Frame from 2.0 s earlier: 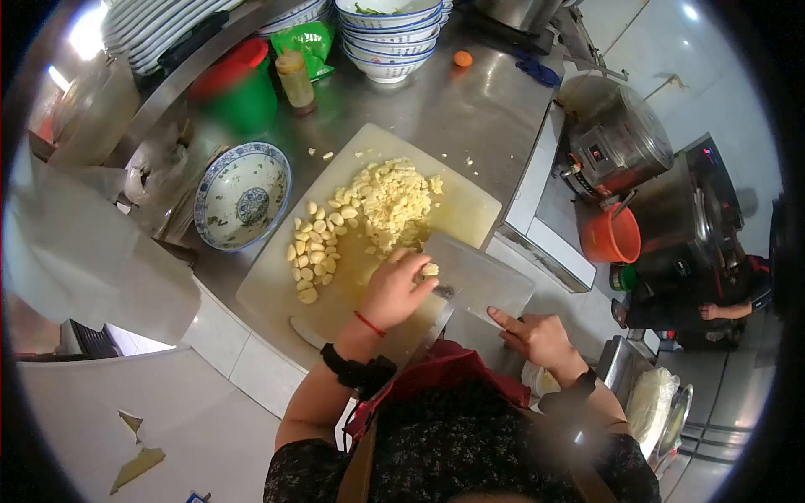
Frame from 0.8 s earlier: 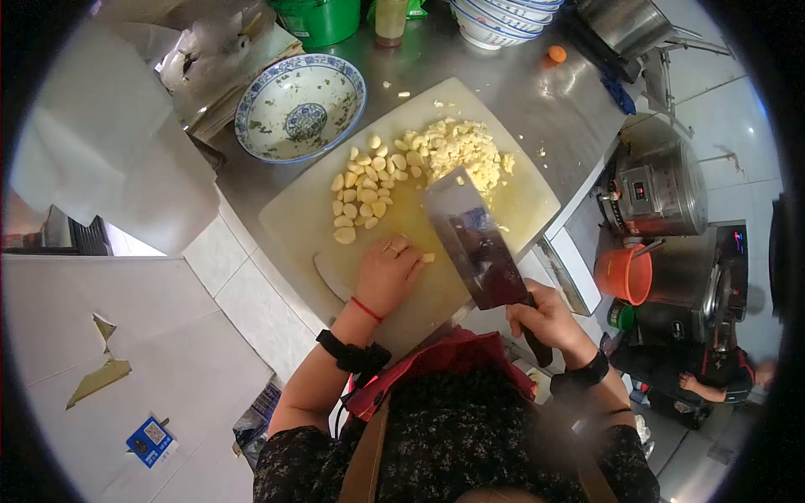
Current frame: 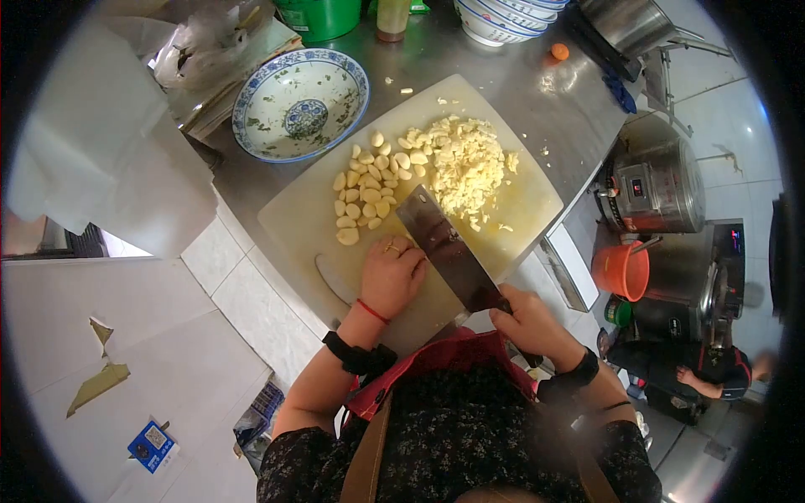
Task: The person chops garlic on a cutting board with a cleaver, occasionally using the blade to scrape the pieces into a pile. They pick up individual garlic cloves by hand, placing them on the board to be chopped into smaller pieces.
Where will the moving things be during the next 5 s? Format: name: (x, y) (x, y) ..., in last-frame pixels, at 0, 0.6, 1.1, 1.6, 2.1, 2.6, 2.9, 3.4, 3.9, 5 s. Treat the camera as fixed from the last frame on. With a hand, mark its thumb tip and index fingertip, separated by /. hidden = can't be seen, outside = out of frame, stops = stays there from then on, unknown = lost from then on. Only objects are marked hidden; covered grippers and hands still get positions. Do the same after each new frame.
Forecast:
steel cleaver: (450, 255) (484, 231) (550, 232) (560, 226) (587, 222) (569, 258) (527, 296) (488, 257) (516, 213) (551, 231)
pile of peeled garlic cloves: (366, 187) (366, 187) (366, 187) (366, 187) (366, 187) (366, 187) (366, 187) (356, 190) (409, 212) (409, 212)
left hand: (422, 263)/(421, 257) (413, 253)/(407, 249) (224, 41)/(225, 43) (204, 65)/(203, 54) (413, 232)/(412, 222) (471, 232)/(479, 219) (421, 143)/(423, 132) (417, 207)/(417, 193) (421, 164)/(423, 159) (434, 142)/(430, 140)
right hand: (494, 314)/(496, 302) (516, 295)/(510, 294) (565, 293)/(558, 291) (571, 287)/(563, 282) (599, 293)/(588, 281) (565, 327)/(577, 287) (542, 374)/(543, 331) (536, 320)/(518, 283) (549, 283)/(536, 241) (568, 312)/(568, 268)

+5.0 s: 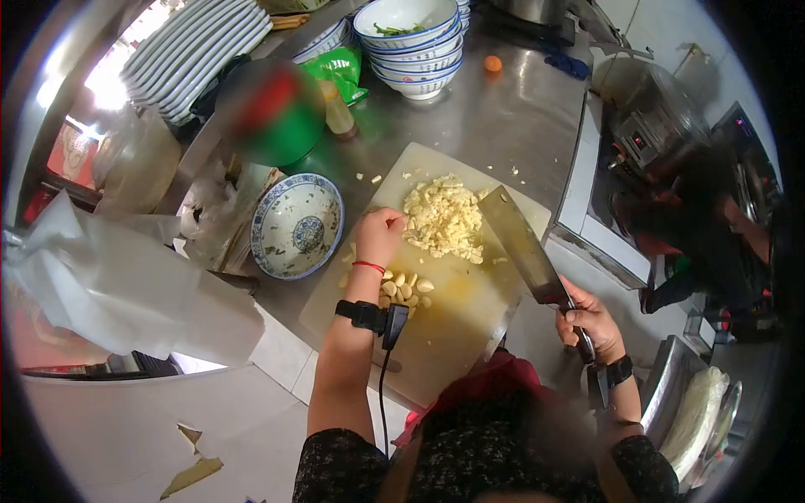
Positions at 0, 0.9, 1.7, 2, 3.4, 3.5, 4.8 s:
steel cleaver: (525, 251) (530, 254) (533, 264) (556, 284) (553, 260) (552, 256) (576, 295)
peeled garlic clove: hidden hidden (454, 299) (483, 302) stops
left hand: (403, 219)/(401, 218) (210, 202)/(187, 196) (449, 298)/(449, 294) (462, 274)/(462, 270) (218, 219)/(207, 211) (221, 221)/(214, 217) (477, 298)/(487, 292)
right hand: (567, 316)/(556, 276) (565, 322)/(560, 281) (571, 332)/(561, 291) (583, 355)/(578, 312) (582, 326)/(576, 288) (579, 320)/(573, 282) (589, 361)/(589, 322)

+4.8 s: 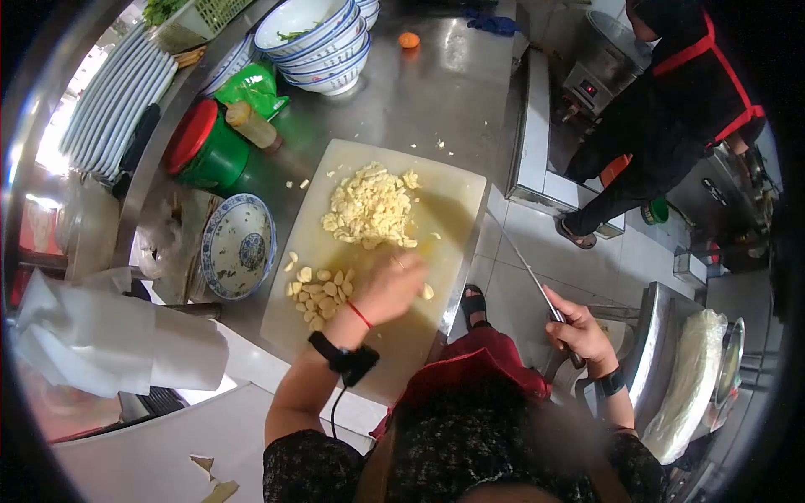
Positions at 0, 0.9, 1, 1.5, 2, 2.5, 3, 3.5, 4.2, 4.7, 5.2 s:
steel cleaver: (522, 262) (440, 248) (436, 268) (447, 280) (439, 256) (485, 263) (455, 268) (474, 265) (482, 216) (463, 155) (463, 140)
left hand: (413, 284)/(423, 276) (320, 296)/(305, 286) (316, 302)/(303, 294) (352, 309)/(345, 299) (371, 241)/(360, 217) (391, 290)/(396, 287) (340, 276)/(342, 274) (350, 272)/(348, 267) (276, 183)/(269, 177) (250, 203)/(246, 204) (227, 202)/(224, 199)
right hand: (549, 331)/(542, 289) (467, 327)/(464, 296) (463, 324)/(452, 297) (485, 333)/(470, 304) (485, 319)/(468, 288) (518, 333)/(511, 298) (482, 327)/(473, 298) (504, 328)/(493, 298) (518, 288)/(511, 249) (504, 209)/(488, 169) (504, 188)/(485, 150)

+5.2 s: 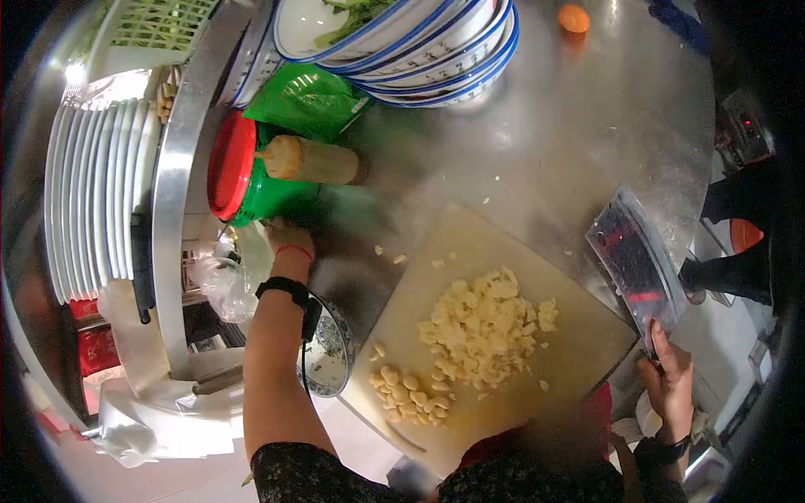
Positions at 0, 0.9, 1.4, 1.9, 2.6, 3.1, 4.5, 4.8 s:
steel cleaver: (638, 262) (621, 428) (555, 430) (557, 442) (568, 450) (530, 429) (549, 463) (538, 461)
left hand: (300, 238)/(298, 228) (529, 401)/(511, 393) (423, 423)/(414, 417) (431, 388)/(429, 380) (500, 414)/(504, 409) (455, 429)/(457, 430) (447, 434)/(446, 429) (457, 441)/(456, 438)
right hand: (647, 365)/(657, 321) (606, 482)/(618, 471) (543, 472)/(550, 461) (557, 480)/(557, 465) (558, 490)/(565, 478) (523, 468)/(525, 455) (534, 501)/(538, 488) (532, 495)/(533, 480)

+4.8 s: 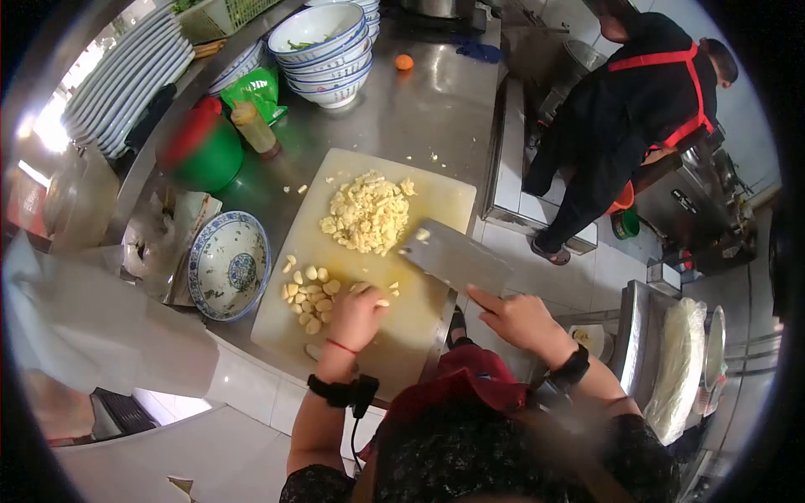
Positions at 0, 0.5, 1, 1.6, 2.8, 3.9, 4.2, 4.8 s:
steel cleaver: (457, 259) (445, 259) (460, 265) (476, 240) (473, 226) (461, 206) (467, 185) (474, 154)
left hand: (383, 308)/(380, 302) (355, 292)/(345, 278) (365, 315)/(363, 306) (419, 260)/(415, 254) (433, 255)/(431, 255) (418, 274)/(417, 268) (460, 269)/(453, 251) (459, 277)/(453, 265)
right hand: (484, 316)/(469, 286) (470, 320)/(460, 289) (497, 317)/(479, 291) (506, 298)/(494, 268) (508, 282)/(492, 255) (500, 256)/(481, 228) (492, 240)/(477, 205) (497, 202)/(499, 198)

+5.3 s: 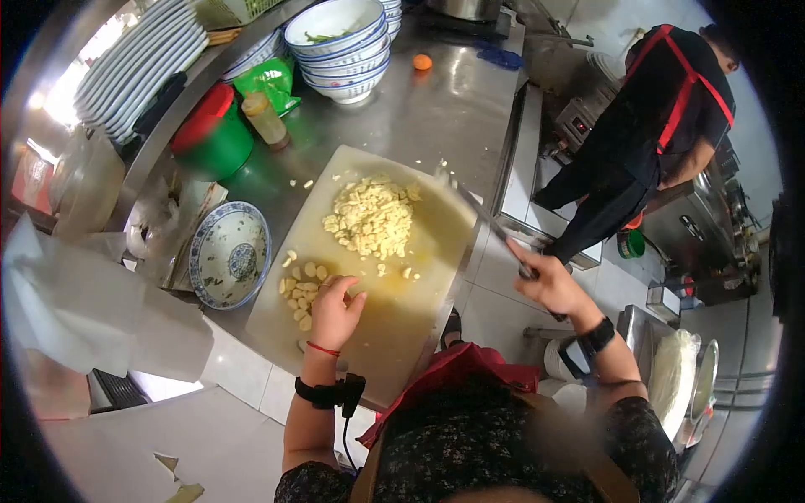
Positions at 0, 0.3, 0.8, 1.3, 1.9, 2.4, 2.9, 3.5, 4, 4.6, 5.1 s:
steel cleaver: (481, 214) (464, 270) (470, 294) (445, 249) (465, 264) (468, 291) (464, 252) (442, 256) (446, 276) (438, 252) (451, 241)
peeled garlic clove: hidden hidden hidden (338, 315) (413, 273) (413, 273) hidden hidden hidden hidden hidden
peeled garlic clove: hidden hidden hidden hidden hidden (367, 296) (425, 279) hidden hidden hidden hidden
peeled garlic clove: hidden hidden hidden hidden hidden hidden hidden hidden hidden (368, 301) (411, 285)
left hand: (363, 296)/(356, 280) (372, 290)/(366, 278) (333, 300)/(327, 289) (333, 305)/(333, 302) (395, 278)/(401, 277) (371, 297)/(369, 294) (382, 280)/(385, 280) (351, 313)/(354, 307) (355, 283)/(359, 274) (367, 304)/(369, 300) (397, 242)/(397, 210)
right hand: (521, 281)/(508, 243) (503, 324)/(492, 294) (497, 342)/(487, 316) (490, 308)/(474, 275) (494, 331)/(489, 298) (500, 345)/(486, 317) (491, 319)/(484, 286) (483, 316)/(466, 288) (474, 338)/(464, 308) (475, 309)/(457, 279) (485, 303)/(466, 273)

